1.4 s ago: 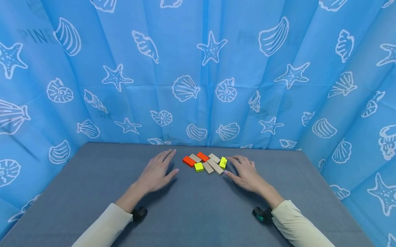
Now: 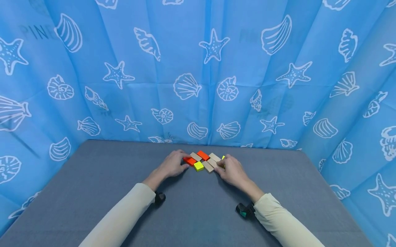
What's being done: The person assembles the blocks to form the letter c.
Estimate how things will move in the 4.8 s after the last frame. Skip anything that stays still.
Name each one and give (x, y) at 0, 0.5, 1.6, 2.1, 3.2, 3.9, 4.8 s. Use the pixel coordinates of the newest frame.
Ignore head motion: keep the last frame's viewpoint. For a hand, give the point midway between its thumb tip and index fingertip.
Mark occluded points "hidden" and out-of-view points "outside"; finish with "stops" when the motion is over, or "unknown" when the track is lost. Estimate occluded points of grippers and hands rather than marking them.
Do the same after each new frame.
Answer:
orange-red block: (189, 161) (184, 169) (186, 181) (189, 182) (191, 181) (195, 182) (191, 181)
long wooden block: (213, 164) (216, 168) (212, 187) (207, 193) (202, 205) (203, 206) (194, 207)
left hand: (194, 162) (188, 170) (190, 182) (193, 183) (195, 182) (203, 195) (195, 206)
right hand: (220, 167) (223, 172) (219, 190) (213, 196) (207, 207) (210, 196) (202, 182)

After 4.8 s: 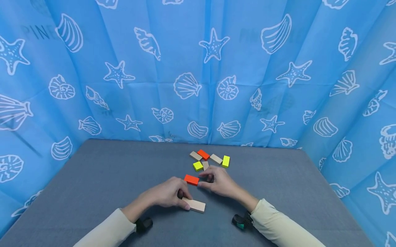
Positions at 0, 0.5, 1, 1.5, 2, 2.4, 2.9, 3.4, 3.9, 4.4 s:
long wooden block: (194, 205) (181, 197) (177, 193) (175, 190) stops
left hand: (196, 205) (182, 200) (184, 192) (183, 189) stops
right hand: (202, 181) (199, 182) (205, 184) (205, 183) (205, 183) (204, 183) (200, 181) (200, 180) (196, 187) (191, 185)

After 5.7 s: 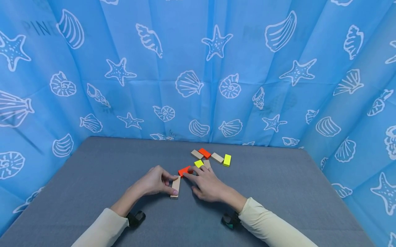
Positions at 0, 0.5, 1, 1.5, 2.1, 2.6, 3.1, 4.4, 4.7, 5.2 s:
left hand: (182, 186) (182, 186) (182, 186) (182, 186) (181, 186) (181, 185) (181, 186) (187, 169) (192, 170) (192, 172)

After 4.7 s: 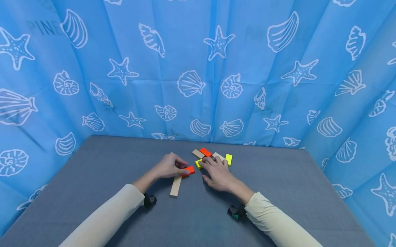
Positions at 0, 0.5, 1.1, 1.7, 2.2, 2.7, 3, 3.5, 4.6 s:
short wooden block: (218, 156) (218, 156) (218, 156) (218, 156) (218, 156) (218, 156) (218, 156) (218, 157) (212, 165)
right hand: (204, 170) (204, 170) (209, 166) (217, 164) (225, 162) (230, 160) (229, 159) (222, 157) (214, 166)

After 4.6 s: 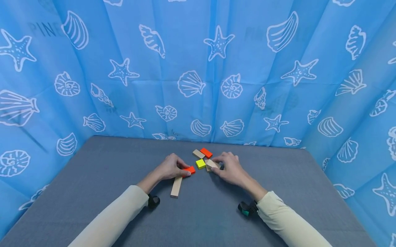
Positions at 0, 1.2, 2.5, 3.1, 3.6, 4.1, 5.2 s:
short wooden block: (212, 165) (202, 168) stops
short wooden block: (209, 169) (209, 169) (209, 169) (208, 155) stops
right hand: (215, 166) (204, 168) (203, 170) (210, 157) (207, 163) (203, 170) (202, 168)

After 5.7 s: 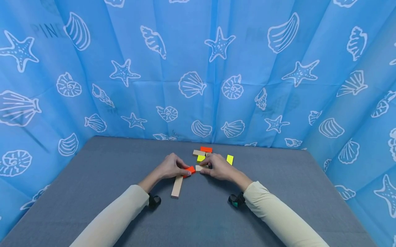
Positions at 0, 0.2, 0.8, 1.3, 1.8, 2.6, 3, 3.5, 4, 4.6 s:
short wooden block: (209, 154) (209, 154) (209, 156) (209, 157) (214, 164) (214, 171) stops
right hand: (203, 169) (203, 168) (203, 166) (210, 159) (218, 167) (219, 174) stops

